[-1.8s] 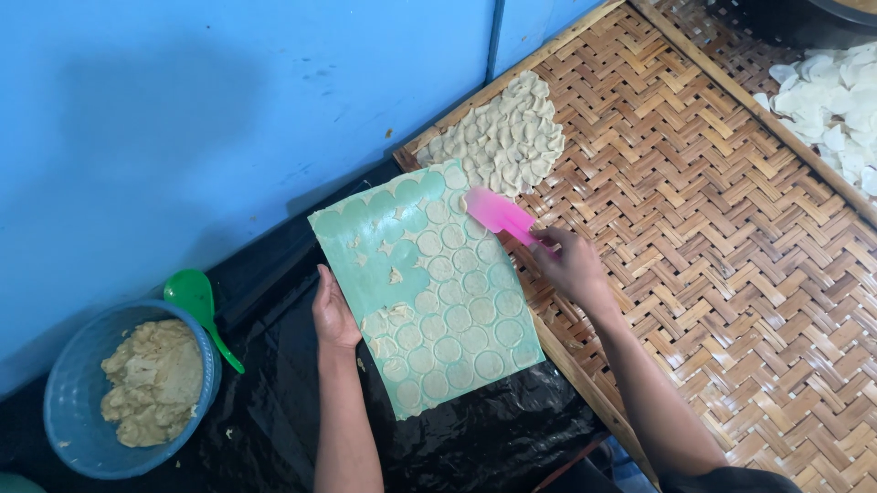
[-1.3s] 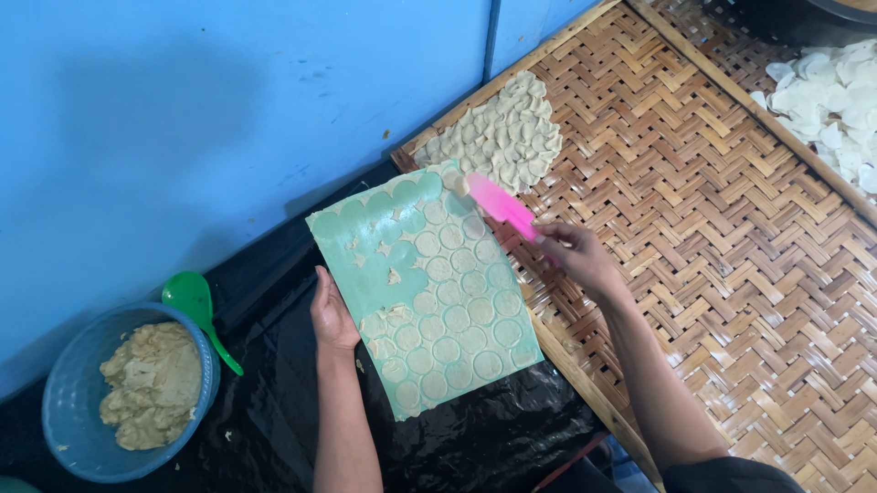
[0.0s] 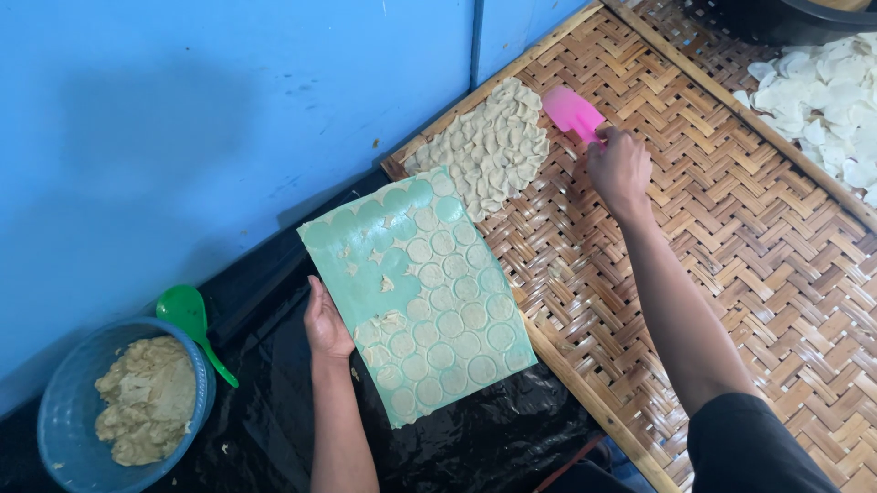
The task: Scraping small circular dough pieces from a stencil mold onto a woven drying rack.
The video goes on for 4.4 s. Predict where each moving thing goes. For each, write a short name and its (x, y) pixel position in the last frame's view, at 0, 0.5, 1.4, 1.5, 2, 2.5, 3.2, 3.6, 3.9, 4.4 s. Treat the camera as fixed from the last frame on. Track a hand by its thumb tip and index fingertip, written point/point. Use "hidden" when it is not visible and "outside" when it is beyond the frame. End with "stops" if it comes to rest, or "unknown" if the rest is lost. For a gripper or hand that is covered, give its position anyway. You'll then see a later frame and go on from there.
pink plastic spatula: (577, 115) (500, 197) (488, 203) (487, 204) (480, 201) (498, 181) (561, 86) (558, 86) (566, 86) (539, 117)
small round dough piece: (443, 185) (443, 185) (443, 185) (443, 185) (440, 181) (466, 155) (531, 67) (522, 70) (514, 75) (514, 75)
right hand: (596, 145)/(601, 135) (533, 228)/(530, 216) (518, 232)/(520, 220) (517, 233)/(519, 221) (515, 235)/(514, 228) (532, 223)/(524, 216) (581, 117)/(582, 115) (576, 109)/(578, 107) (582, 109)/(587, 105) (572, 151)/(574, 140)

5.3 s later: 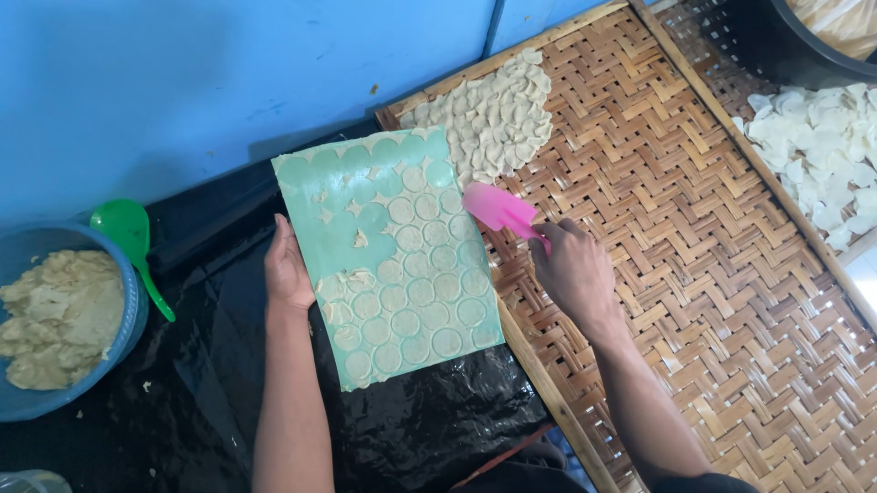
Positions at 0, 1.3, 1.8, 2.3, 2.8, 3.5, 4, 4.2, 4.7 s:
pink plastic spatula: (503, 212) (493, 205) (572, 114) (573, 82) (582, 80) (488, 201) (471, 189) (468, 193) (463, 179)
small round dough piece: (452, 201) (449, 186) (545, 82) (549, 56) (548, 59) (548, 59) (548, 59) hidden hidden
right hand: (532, 241)/(538, 232) (529, 239)/(525, 232) (588, 158)/(588, 151) (585, 114)/(590, 109) (595, 116)/(601, 101) (523, 237)/(524, 221) (495, 225)/(504, 213) (494, 223)/(500, 213) (494, 215)/(497, 201)

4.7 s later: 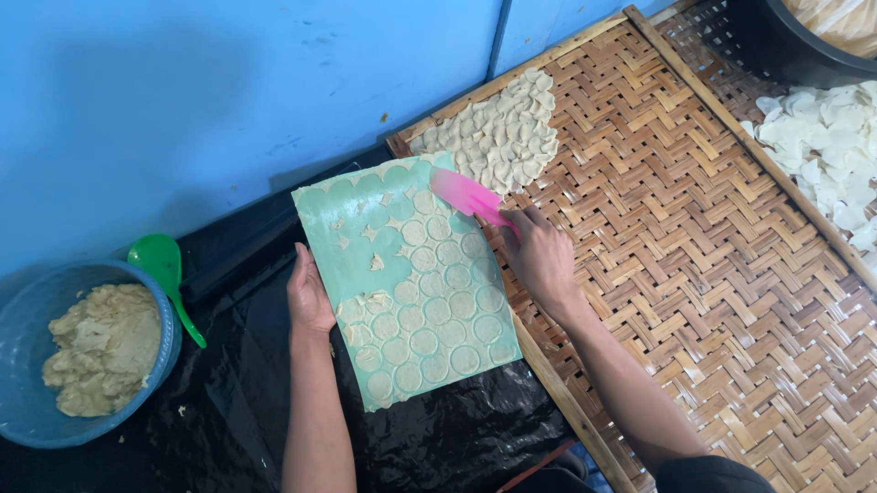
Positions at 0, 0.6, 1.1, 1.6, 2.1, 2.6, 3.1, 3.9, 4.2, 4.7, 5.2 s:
pink plastic spatula: (469, 197) (471, 207) (466, 211) (468, 204) (460, 213) (440, 242) stops
right hand: (501, 231)/(503, 217) (503, 238)/(508, 227) (504, 239)/(503, 232) (501, 240)/(505, 227) (496, 252)/(498, 232) (475, 278)/(478, 269) (476, 273)/(481, 266) stops

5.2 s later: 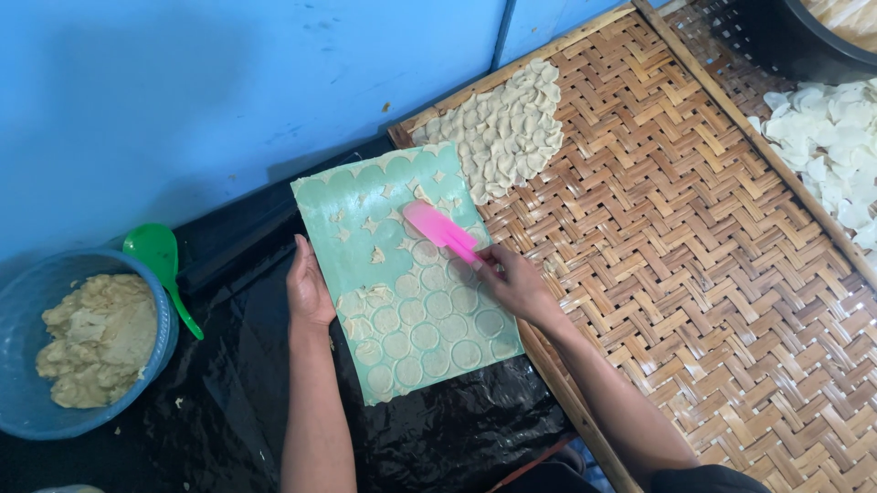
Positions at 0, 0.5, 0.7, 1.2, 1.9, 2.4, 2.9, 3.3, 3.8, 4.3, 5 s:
pink plastic spatula: (441, 231) (449, 221) (461, 214) (454, 223) (482, 218) (488, 223) (496, 224) (490, 224) (480, 224) (523, 190) (593, 134)
small round dough piece: hidden hidden hidden hidden (439, 220) (439, 220) (439, 220) (439, 220) (437, 220) (484, 167) (563, 107)
right hand: (476, 266)/(477, 259) (480, 259)/(478, 255) (488, 252)/(488, 250) (489, 260)/(488, 256) (510, 258)/(510, 246) (521, 258)/(525, 240) (528, 255)/(529, 235) (525, 252)/(528, 234) (517, 253)/(519, 236) (553, 236)/(547, 227) (603, 164)/(613, 159)

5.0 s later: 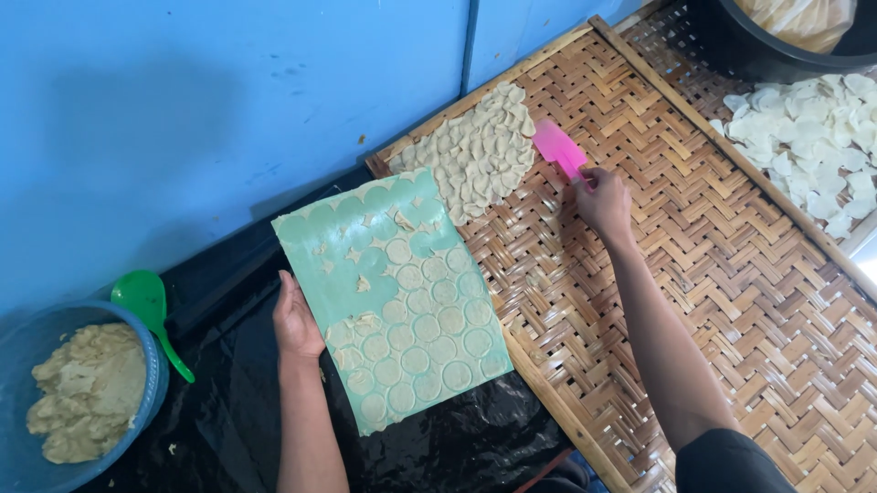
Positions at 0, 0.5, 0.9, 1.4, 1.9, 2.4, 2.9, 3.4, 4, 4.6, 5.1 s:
pink plastic spatula: (562, 151) (565, 140) (565, 146) (507, 178) (444, 247) (437, 246) (436, 242) (448, 257) (443, 247) (462, 235) (566, 154)
small round dough piece: (399, 251) (399, 251) (399, 251) (399, 251) (399, 251) (399, 251) (399, 251) (399, 251) (399, 251) (418, 225) (536, 130)
right hand: (574, 178)/(583, 173) (579, 174)/(587, 164) (578, 176)/(586, 168) (543, 216)/(542, 202) (483, 279)/(481, 259) (476, 274)/(473, 254) (474, 269)/(471, 249) (486, 283)/(485, 264) (484, 272)/(480, 254) (502, 269)/(495, 265) (584, 189)/(589, 183)

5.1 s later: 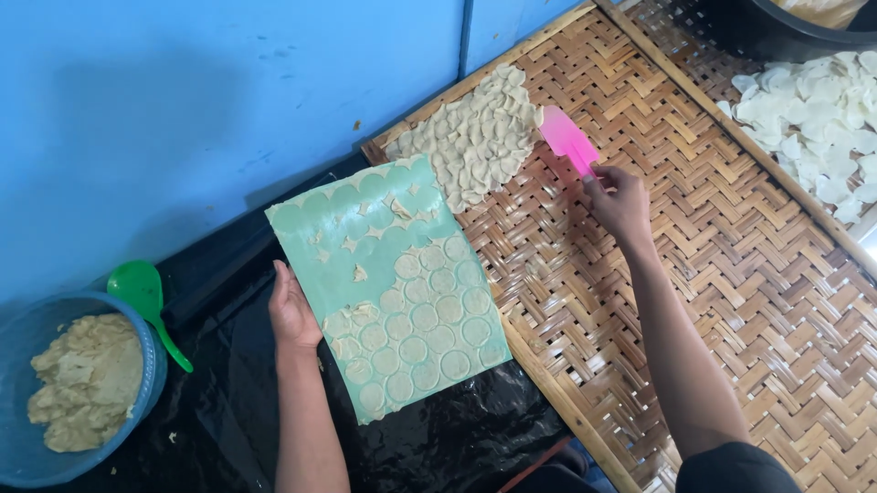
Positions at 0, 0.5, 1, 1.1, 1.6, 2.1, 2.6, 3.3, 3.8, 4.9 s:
pink plastic spatula: (570, 141) (550, 150) (449, 201) (453, 195) (418, 211) (365, 249) (457, 193) (572, 147) (492, 204) (451, 237)
small round dough piece: (539, 116) (516, 124) (406, 186) (409, 183) (373, 197) (316, 245) (413, 178) (535, 129) (524, 130) (524, 130)
left hand: (274, 264)/(310, 248) (273, 263)/(310, 248) (273, 264)/(310, 246) (272, 263)/(308, 245) (272, 263)/(309, 246) (316, 280)/(313, 245) (305, 275)/(311, 244) (299, 273)/(311, 246) (296, 269)/(309, 244) (289, 269)/(305, 241)
right hand: (587, 178)/(593, 172) (577, 196)/(574, 189) (479, 237)/(485, 222) (485, 233)/(489, 219) (458, 253)/(456, 241) (403, 279)/(407, 262) (487, 237)/(489, 222) (589, 182)/(596, 171) (531, 239)/(531, 222) (490, 276)/(494, 258)

